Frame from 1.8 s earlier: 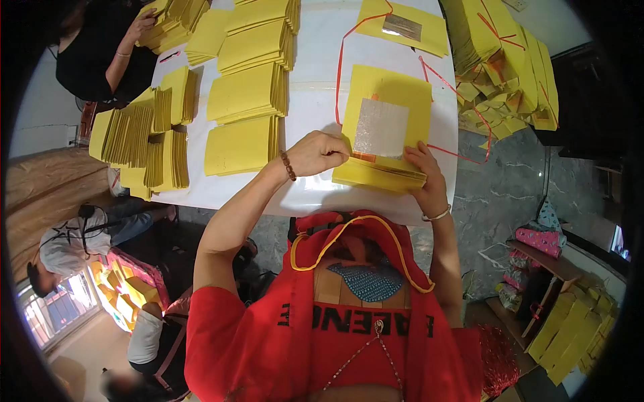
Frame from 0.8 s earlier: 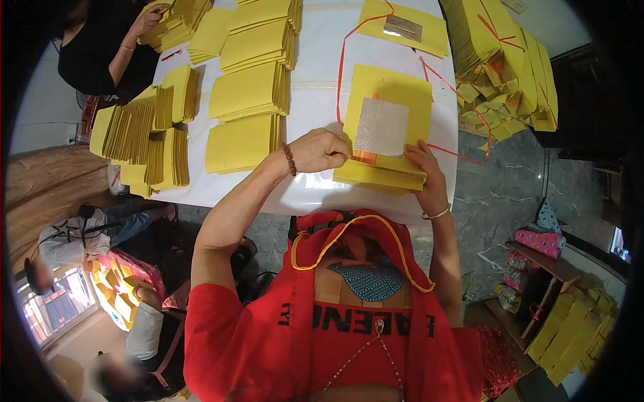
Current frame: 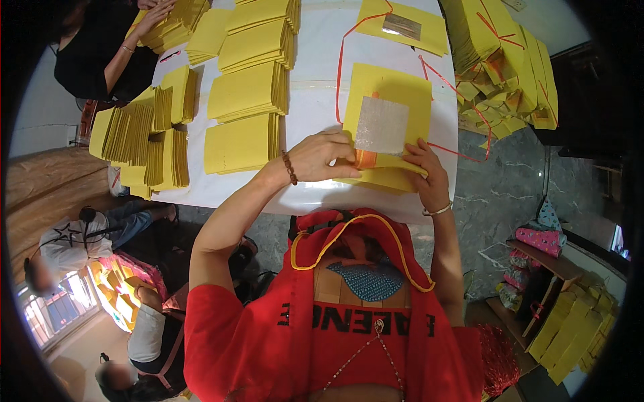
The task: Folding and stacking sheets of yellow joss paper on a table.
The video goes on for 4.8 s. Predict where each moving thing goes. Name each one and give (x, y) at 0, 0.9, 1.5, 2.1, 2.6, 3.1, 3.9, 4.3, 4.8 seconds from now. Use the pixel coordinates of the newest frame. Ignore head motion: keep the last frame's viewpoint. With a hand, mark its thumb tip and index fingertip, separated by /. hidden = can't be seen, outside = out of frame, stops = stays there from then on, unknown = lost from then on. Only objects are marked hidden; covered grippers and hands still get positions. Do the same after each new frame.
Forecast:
yellow joss paper sheets with silver foil: (384, 124) (386, 121) (386, 120) (382, 139) (387, 150) (384, 138) stops
left hand: (352, 171)/(348, 164) (346, 173)/(352, 163) (341, 158)/(358, 127) (337, 174)/(351, 165) (348, 149)/(344, 145) (347, 140)/(347, 144) (349, 135)/(342, 131) (347, 136)/(337, 123) (353, 138)/(345, 112)
right hand: (408, 174)/(407, 158) (406, 171)/(408, 156) (412, 170)/(408, 157) (414, 198)/(410, 186) (411, 170)/(412, 162) (412, 162)/(429, 142) (406, 156)/(414, 147) stops

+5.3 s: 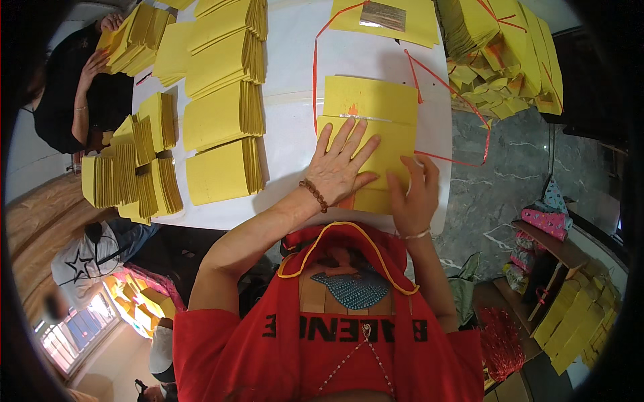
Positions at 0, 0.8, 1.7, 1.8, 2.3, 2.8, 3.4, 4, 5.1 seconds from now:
yellow joss paper sheets with silver foil: (365, 155) (363, 154) (366, 152) (365, 153) (366, 152) (361, 149) (212, 176) (223, 169) (215, 172)
left hand: (372, 179)/(377, 137) (390, 207)/(407, 166) (362, 177)/(371, 145) (356, 181)/(359, 142) (356, 179)/(360, 140) (364, 171)/(372, 145) (213, 190)/(213, 170) (233, 193)/(227, 166) (331, 206)/(337, 183)
right hand: (392, 174)/(405, 159) (362, 207)/(370, 181) (375, 207)/(384, 180) (373, 208)/(383, 180) (376, 208)/(385, 177) (391, 212)/(395, 180) (389, 201)/(387, 173) (390, 199)/(390, 177) (383, 199)/(385, 177)

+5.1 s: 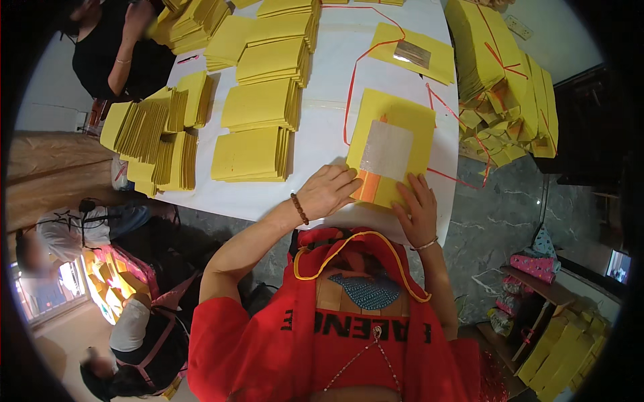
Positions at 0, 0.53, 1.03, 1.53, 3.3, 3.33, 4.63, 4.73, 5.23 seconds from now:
yellow joss paper sheets with silver foil: (389, 149) (390, 148) (390, 147) (391, 141) (388, 163) stops
left hand: (350, 203)/(360, 181) (357, 178)/(348, 177) (354, 176)/(351, 176) (355, 187)/(360, 164) (354, 158)/(350, 160) (354, 159)/(349, 162) (355, 159)/(347, 164) (355, 158)/(347, 163) (398, 186)/(411, 156)
right hand: (396, 205)/(401, 185) (399, 205)/(407, 186) (395, 210)/(408, 186) (408, 193)/(409, 183) (412, 188)/(419, 172) (411, 188)/(418, 173) (403, 179)/(414, 171) stops

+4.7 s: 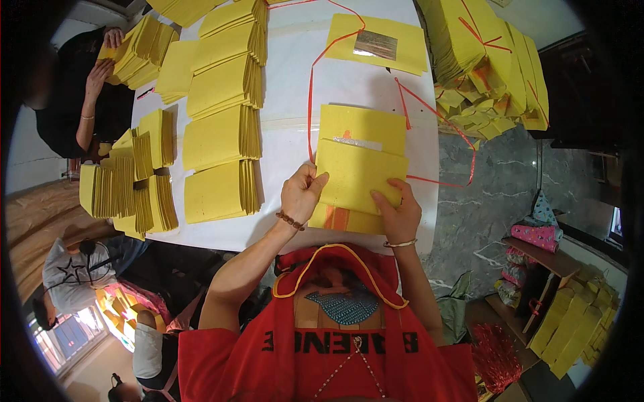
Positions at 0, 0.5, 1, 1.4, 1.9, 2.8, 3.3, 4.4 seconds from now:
left hand: (325, 177)/(317, 183) (372, 205)/(382, 173) (368, 212)/(381, 178) (361, 200)/(377, 173) (344, 207)/(348, 169) (354, 205)/(359, 167) (354, 204)/(359, 168) (348, 203)/(362, 184)
right hand: (376, 194)/(390, 183) (378, 192)/(393, 180) (378, 200)/(395, 182) (335, 211)/(354, 177) (342, 203)/(356, 171) (375, 192)/(393, 164) (374, 187)/(391, 155) (368, 187)/(390, 150)

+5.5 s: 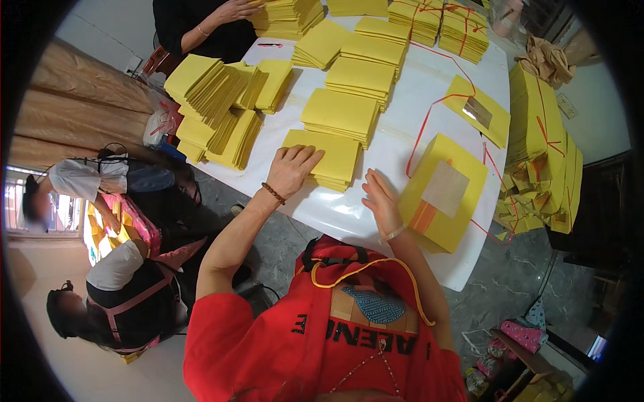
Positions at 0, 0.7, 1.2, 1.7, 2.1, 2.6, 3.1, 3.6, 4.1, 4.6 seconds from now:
stack of folded yellow joss paper: (321, 160) (322, 165) (321, 182) (322, 186) (324, 189) (325, 176) (329, 168) (351, 150) (362, 146) (355, 144)
left hand: (306, 168)/(319, 152) (305, 166)/(306, 151) (298, 197)/(294, 159) (302, 209)/(288, 156) (306, 208)/(300, 163) (308, 201)/(301, 150) (313, 186)/(305, 149) (292, 161)/(296, 111) (315, 151)/(298, 104) (314, 134)/(305, 100)
right hand: (371, 180)/(368, 172) (340, 177)/(356, 162) (336, 207)/(368, 170) (334, 212)/(368, 164) (336, 216)/(358, 168) (334, 207)/(363, 159) (338, 190)/(360, 155) (380, 169)/(358, 156) (378, 162)/(357, 145) (378, 163)/(358, 146)

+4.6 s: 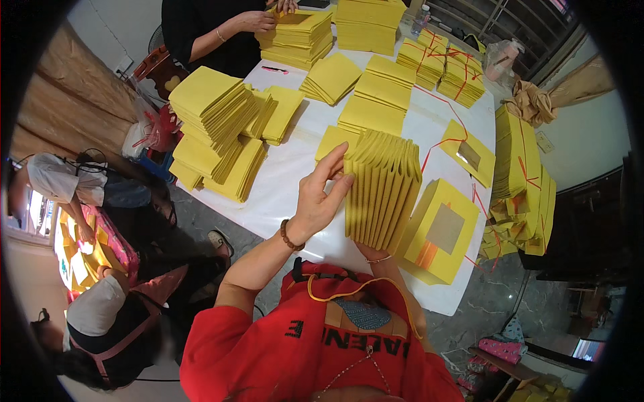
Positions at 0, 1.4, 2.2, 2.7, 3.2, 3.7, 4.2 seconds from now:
stack of folded yellow joss paper: (381, 190) (376, 191) (374, 192) (379, 194) (358, 219) (371, 240) (375, 243)
left hand: (347, 179)/(342, 143) (349, 179)/(346, 158) (343, 183)/(340, 161) (340, 191)/(328, 161) (305, 181)/(327, 157) (341, 204)/(357, 188) (341, 199)/(342, 203)
right hand: (390, 205)/(373, 189) (390, 205)/(373, 189) (391, 209)/(370, 193) (406, 223)/(379, 199) (423, 313)/(405, 289) (421, 330)/(412, 304) (417, 307)/(408, 279)

